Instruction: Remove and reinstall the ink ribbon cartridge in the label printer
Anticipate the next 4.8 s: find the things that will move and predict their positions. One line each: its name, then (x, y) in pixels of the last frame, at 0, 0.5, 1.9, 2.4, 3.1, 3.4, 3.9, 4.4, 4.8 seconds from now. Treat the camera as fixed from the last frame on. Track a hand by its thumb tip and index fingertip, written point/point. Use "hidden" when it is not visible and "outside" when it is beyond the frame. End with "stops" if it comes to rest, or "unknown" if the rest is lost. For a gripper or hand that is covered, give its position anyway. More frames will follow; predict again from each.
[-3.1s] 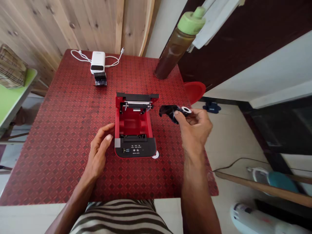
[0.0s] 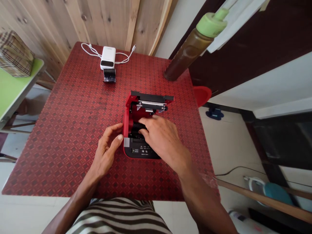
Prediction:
red and black label printer with hinged lid: (144, 122) (144, 122) (147, 123) (147, 127) (146, 128) stops
left hand: (123, 133)/(125, 127) (123, 133)/(125, 127) (126, 82)/(131, 96) (132, 129)/(124, 112) (133, 129)/(128, 114) (127, 136)/(125, 120) stops
right hand: (142, 128)/(139, 128) (140, 130)/(135, 133) (156, 141)/(147, 143) (156, 144)/(149, 144) (156, 149)/(157, 133) (158, 158)/(168, 138) (153, 160)/(164, 140) (157, 156)/(163, 139) (156, 156)/(167, 138)

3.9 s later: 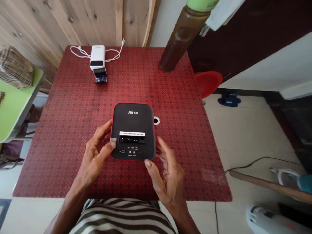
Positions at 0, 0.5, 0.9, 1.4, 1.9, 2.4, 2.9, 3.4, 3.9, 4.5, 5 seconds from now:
black ribbon roll with wide-holed white core: (156, 120) (156, 120) (156, 120) (156, 120) (156, 120) (156, 120) (156, 120) (156, 120) (156, 120) (157, 122) (189, 145)
black ribbon roll with narrow-holed white core: hidden hidden hidden (132, 128) (127, 125) (127, 124) (146, 125) (159, 148) (156, 156) stops
left hand: (115, 139)/(113, 121) (114, 139)/(113, 121) (115, 139)/(115, 122) (115, 140)/(114, 123) (109, 131)/(115, 123) (109, 130)/(115, 123) (110, 130)/(114, 123) (108, 131)/(113, 123) (109, 131)/(113, 123) (110, 131)/(115, 124) (112, 132)/(115, 125)
right hand: (145, 159)/(157, 137) (149, 156)/(155, 137) (148, 155)/(159, 135) (156, 152)/(158, 136) (129, 122)/(125, 124) (130, 124)/(126, 123) (147, 128)/(144, 122) (154, 149)/(157, 145) (151, 160)/(153, 145) (150, 123)/(150, 119) (177, 150)/(173, 132)

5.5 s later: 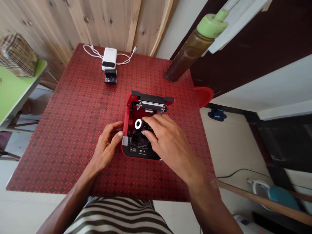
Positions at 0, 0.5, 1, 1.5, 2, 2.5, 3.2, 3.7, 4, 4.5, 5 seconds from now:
red and black label printer with hinged lid: (143, 121) (143, 121) (143, 121) (143, 121) (143, 121) (143, 121) (143, 121) (145, 127) (143, 129) (144, 128) (145, 130)
black ribbon roll with wide-holed white core: (141, 126) (137, 127) (137, 127) (141, 127) (140, 126) (140, 127) (141, 128) (143, 133) hidden hidden hidden
left hand: (123, 130)/(125, 125) (123, 131)/(125, 125) (124, 131)/(125, 125) (115, 123)/(120, 120) (124, 94)/(126, 93) (118, 112)/(120, 110) (121, 102)/(123, 101) (140, 97)/(139, 108) (133, 126)/(124, 108) (134, 126)/(129, 113) (121, 134)/(124, 122)
right hand: (144, 129)/(140, 128) (142, 124)/(139, 128) (144, 124)/(136, 126) (144, 137)/(139, 141) (146, 133)/(148, 144) (152, 135)/(144, 143) (156, 135)/(145, 141) (158, 147)/(149, 146) (156, 149)/(150, 146) (157, 149)/(159, 132) (163, 151)/(168, 132)

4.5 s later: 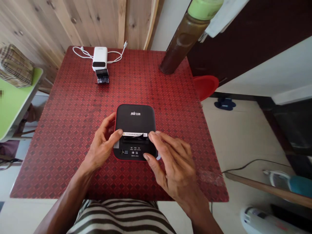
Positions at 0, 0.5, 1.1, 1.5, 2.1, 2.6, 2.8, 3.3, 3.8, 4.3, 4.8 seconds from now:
black ribbon roll with wide-holed white core: hidden hidden hidden hidden (133, 127) (129, 129) (127, 128) (128, 126) (146, 126) (163, 113) (155, 121)
left hand: (124, 128)/(121, 114) (113, 136)/(116, 124) (116, 143)/(115, 128) (118, 141)/(116, 127) (116, 142)/(115, 127) (126, 164)/(111, 122) (131, 167)/(112, 124) (132, 165)/(115, 125) stops
right hand: (149, 150)/(148, 133) (157, 151)/(161, 132) (152, 155)/(158, 135) (151, 156)/(159, 134) (156, 153)/(164, 134) (132, 127)/(127, 127) (129, 126)/(126, 128) (129, 126)/(125, 126) (149, 127)/(145, 123) (158, 112)/(167, 112) (149, 125)/(150, 118)

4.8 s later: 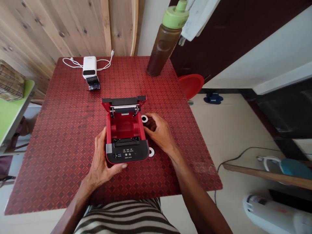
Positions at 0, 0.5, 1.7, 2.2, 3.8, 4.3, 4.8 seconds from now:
black ribbon roll with narrow-holed white core: (151, 152) (151, 152) (123, 130) (124, 132) hidden (123, 130) (124, 128)
left hand: (128, 163)/(107, 127) (128, 164)/(106, 127) (129, 166)/(106, 128) (128, 165)/(106, 128) (127, 165)/(106, 129) (113, 166)/(100, 128) (120, 134)/(125, 134)
right hand: (141, 125)/(142, 118) (153, 158)/(150, 148) (129, 131)/(123, 132) (128, 129)/(126, 133) unknown

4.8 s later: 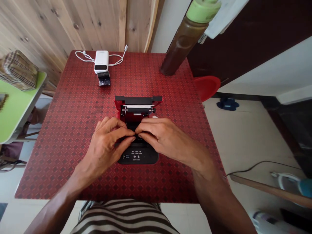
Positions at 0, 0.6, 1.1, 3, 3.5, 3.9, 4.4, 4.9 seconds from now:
red and black label printer with hinged lid: (138, 127) (138, 127) (136, 128) (137, 134) (137, 134) (136, 129) stops
left hand: (130, 134)/(134, 134) (120, 125)/(122, 117) (128, 91)/(125, 104) (121, 147)/(117, 123) (121, 148)/(118, 125) (123, 145)/(119, 125) (115, 138)/(113, 124) (114, 135)/(116, 123)
right hand: (138, 131)/(136, 137) (142, 142)/(135, 147) (138, 144)/(133, 146) unknown

